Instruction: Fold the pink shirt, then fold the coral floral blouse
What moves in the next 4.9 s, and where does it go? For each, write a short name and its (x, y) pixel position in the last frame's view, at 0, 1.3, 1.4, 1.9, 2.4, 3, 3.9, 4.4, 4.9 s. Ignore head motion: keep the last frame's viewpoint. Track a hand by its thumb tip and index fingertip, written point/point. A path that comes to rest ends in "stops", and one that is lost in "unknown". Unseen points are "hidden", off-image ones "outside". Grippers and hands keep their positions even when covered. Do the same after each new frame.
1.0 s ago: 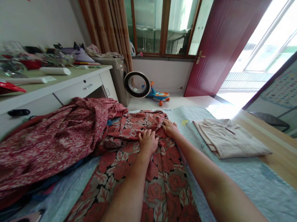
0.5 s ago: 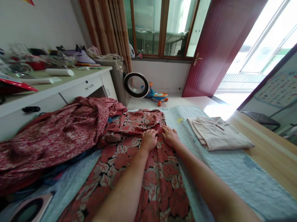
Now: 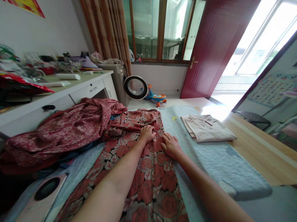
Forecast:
coral floral blouse: (138, 151) (137, 159) (135, 160) (138, 161) (135, 161) (134, 159) (135, 156) (134, 153) (133, 150)
left hand: (155, 133)/(154, 130) (160, 190)/(161, 175) (160, 189)/(161, 175) (160, 189)/(161, 176) (160, 190)/(161, 177) (143, 166)/(146, 160) (116, 134)/(119, 130) (115, 132)/(116, 129) (107, 130)/(111, 125)
right hand: (161, 144)/(160, 137) (171, 212)/(167, 183) (171, 211)/(167, 183) (174, 209)/(169, 185) (176, 198)/(171, 183) (178, 192)/(174, 181) (176, 185)/(173, 178) (146, 131)/(144, 131) (148, 131)/(146, 131)

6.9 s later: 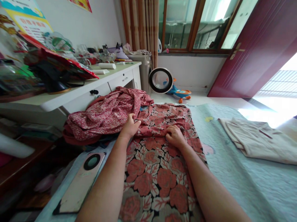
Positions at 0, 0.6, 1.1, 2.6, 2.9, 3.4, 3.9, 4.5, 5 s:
coral floral blouse: (160, 149) (159, 149) (159, 148) (158, 148) (157, 147) (160, 147) (163, 145) (162, 144) (162, 143)
left hand: (138, 121)/(136, 116) (143, 125)/(143, 118) (144, 121)/(145, 118) (134, 124)/(135, 111) (135, 121)/(134, 112) (169, 133)/(172, 132) (160, 117)/(162, 117) (156, 119)/(157, 119) (158, 118)/(159, 116)
right hand: (167, 134)/(165, 135) (165, 135)/(164, 136) (168, 135)/(164, 135) (181, 131)/(177, 130) (186, 124)/(182, 124) (183, 128)/(180, 128) (182, 127)/(180, 127) (182, 129)/(180, 128) (182, 111)/(179, 109)

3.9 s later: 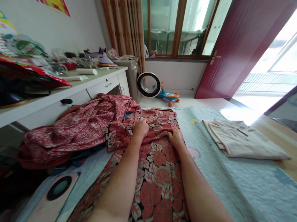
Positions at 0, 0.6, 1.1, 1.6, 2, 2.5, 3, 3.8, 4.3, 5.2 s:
coral floral blouse: (149, 154) (149, 152) (149, 151) (150, 149) (150, 148) (148, 148) (148, 148) (149, 151) (144, 158) (146, 163)
left hand: (145, 124)/(148, 123) (142, 126)/(143, 125) (144, 125)/(145, 123) (144, 123)/(145, 122) (146, 123)/(143, 125) (145, 123)/(145, 124) (145, 122)/(145, 123) (144, 118)/(146, 116) (124, 125)/(119, 117) (124, 112)/(123, 108)
right hand: (169, 132)/(167, 132) (169, 134)/(168, 133) (168, 115)/(166, 113) (168, 114)/(166, 114) (169, 114)/(167, 113) (166, 119)/(164, 118) (164, 119)/(163, 118) (173, 126)/(169, 126) (166, 146)/(165, 139) (170, 145)/(167, 139)

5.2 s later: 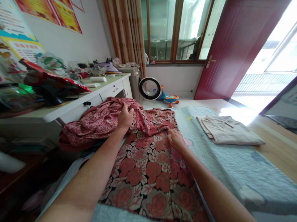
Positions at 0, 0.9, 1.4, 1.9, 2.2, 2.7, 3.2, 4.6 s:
coral floral blouse: (149, 148) (152, 149) (154, 150) (153, 148) (154, 148) (154, 148) (154, 149) (151, 141)
left hand: (132, 109)/(131, 107) (175, 133)/(175, 132) (167, 160)/(168, 156) (164, 160)/(166, 158) (167, 158)/(169, 152) (163, 165)/(163, 153) (157, 160)/(161, 154) (153, 134)/(156, 135)
right hand: (168, 135)/(166, 131) (183, 134)/(178, 139) (180, 158)/(182, 156) (183, 155)/(185, 161) (186, 157)/(186, 159) (186, 166)/(188, 168) (188, 167)/(188, 167) (170, 113)/(169, 110)

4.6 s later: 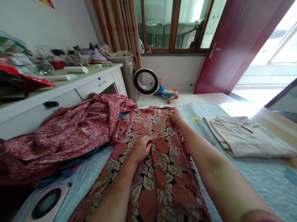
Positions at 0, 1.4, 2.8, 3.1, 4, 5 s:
left hand: (150, 144)/(153, 145) (152, 148)/(157, 138) (155, 141)/(158, 137) (152, 139)/(156, 137) (164, 144)/(166, 136) (166, 149)/(165, 137)
right hand: (170, 113)/(169, 109) (171, 116)/(167, 113) (170, 116)/(167, 113) (171, 115)/(167, 113) (170, 115)/(169, 110) (167, 116)/(166, 116)

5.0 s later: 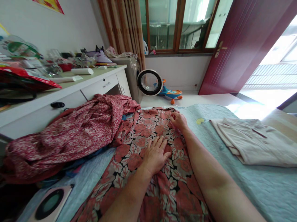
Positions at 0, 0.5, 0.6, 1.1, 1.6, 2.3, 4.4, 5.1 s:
coral floral blouse: (149, 153) (149, 153) (149, 154) (148, 154) (148, 157) (148, 166) (160, 161) (154, 160)
left hand: (170, 152)/(168, 140) (177, 153)/(174, 140) (177, 155)/(175, 142) (177, 156)/(174, 142) (176, 154)/(173, 140) (169, 148)/(166, 137) unknown
right hand: (171, 118)/(170, 118) (169, 121)/(168, 121) (169, 121)/(168, 120) (173, 116)/(172, 116) (174, 124)/(173, 121) (177, 159)/(174, 150) (205, 216)/(199, 215) (205, 218)/(198, 213)

